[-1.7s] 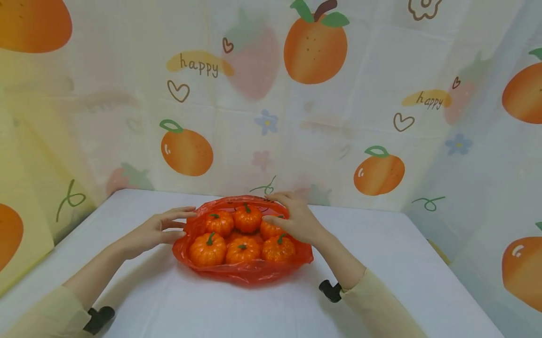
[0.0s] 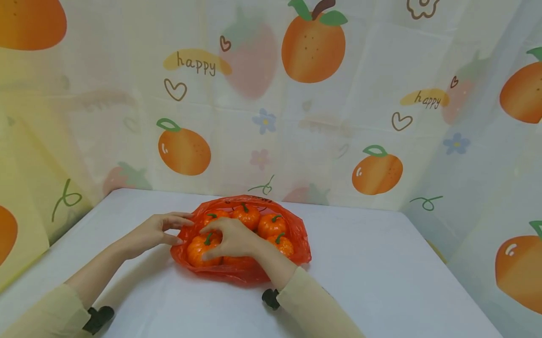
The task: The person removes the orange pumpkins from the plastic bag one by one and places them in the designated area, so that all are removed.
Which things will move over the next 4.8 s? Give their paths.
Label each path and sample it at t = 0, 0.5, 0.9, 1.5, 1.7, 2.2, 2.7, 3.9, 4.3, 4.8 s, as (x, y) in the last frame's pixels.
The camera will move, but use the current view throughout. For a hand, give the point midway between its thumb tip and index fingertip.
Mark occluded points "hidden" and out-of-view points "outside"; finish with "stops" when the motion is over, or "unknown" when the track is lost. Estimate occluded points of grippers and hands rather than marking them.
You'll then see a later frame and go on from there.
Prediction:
small orange pumpkin: (204, 252) (204, 251) (203, 251) (203, 250) (204, 248) (210, 239) (223, 225) (274, 207) (290, 207) (307, 204)
right hand: (196, 245) (195, 247) (196, 248) (196, 246) (197, 246) (201, 236) (216, 223) (266, 207) (283, 205) (300, 202)

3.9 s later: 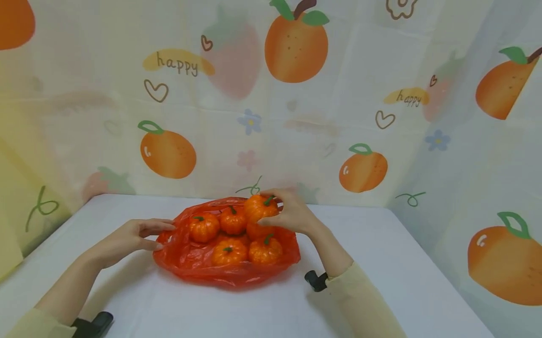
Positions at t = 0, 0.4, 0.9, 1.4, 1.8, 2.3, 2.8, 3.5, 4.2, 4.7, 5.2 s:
small orange pumpkin: (261, 208) (277, 207) (294, 204) (307, 206) (314, 208) (318, 212) (323, 216) stops
right hand: (253, 209) (270, 206) (287, 202) (300, 203) (305, 205) (311, 207) (315, 211) (317, 212) (320, 203) (296, 191) (259, 205)

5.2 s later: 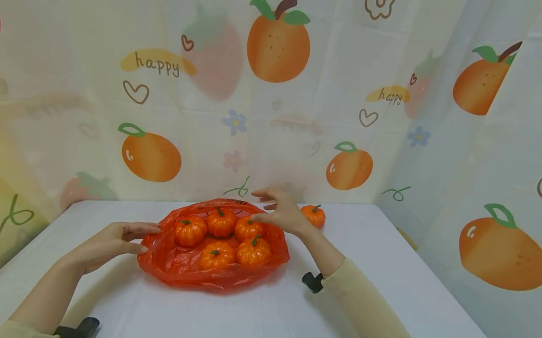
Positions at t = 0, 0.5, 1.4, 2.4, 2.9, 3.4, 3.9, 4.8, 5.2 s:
small orange pumpkin: (217, 256) (217, 256) (217, 256) (215, 259) (214, 259) (215, 249) (225, 233) (291, 206) (308, 202)
right hand: (246, 206) (218, 226) (202, 252) (204, 260) (204, 258) (204, 248) (216, 233) (283, 203) (299, 199)

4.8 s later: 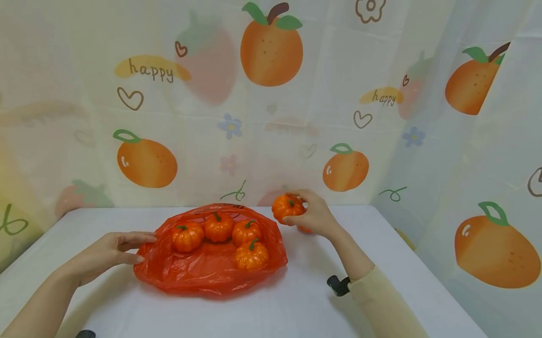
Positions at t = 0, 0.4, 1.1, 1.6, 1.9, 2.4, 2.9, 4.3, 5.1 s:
small orange pumpkin: (288, 208) (305, 204) (327, 204) (338, 207) (341, 210) (341, 214) (341, 218) stops
right hand: (279, 206) (295, 202) (318, 200) (331, 202) (333, 205) (334, 208) (333, 212) (332, 214) (337, 198)

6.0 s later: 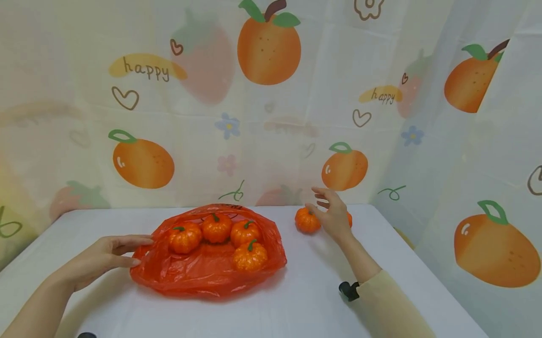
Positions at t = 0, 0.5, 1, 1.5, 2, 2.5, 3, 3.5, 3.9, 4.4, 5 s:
small orange pumpkin: (250, 257) (250, 257) (250, 257) (250, 257) (249, 257) (249, 258) (249, 257) (250, 250) (253, 240) (261, 232) (272, 222)
right hand: (304, 197) (269, 212) (248, 232) (245, 242) (244, 249) (244, 255) (244, 255) (245, 247) (248, 237) (254, 230) (265, 220)

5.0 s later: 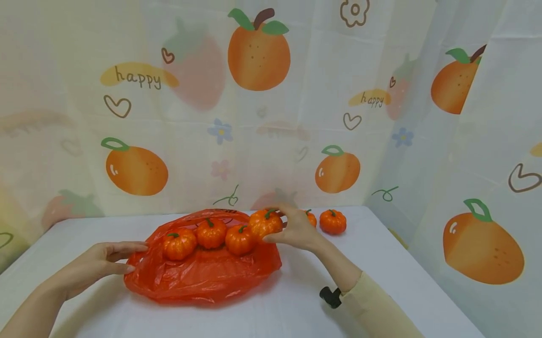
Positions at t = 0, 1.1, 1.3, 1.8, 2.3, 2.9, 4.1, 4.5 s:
small orange pumpkin: (266, 225) (301, 207) (307, 204) (324, 201) (339, 201) (352, 207) (361, 212) (362, 217)
right hand: (259, 223) (294, 204) (301, 202) (318, 197) (333, 198) (347, 202) (357, 208) (358, 213)

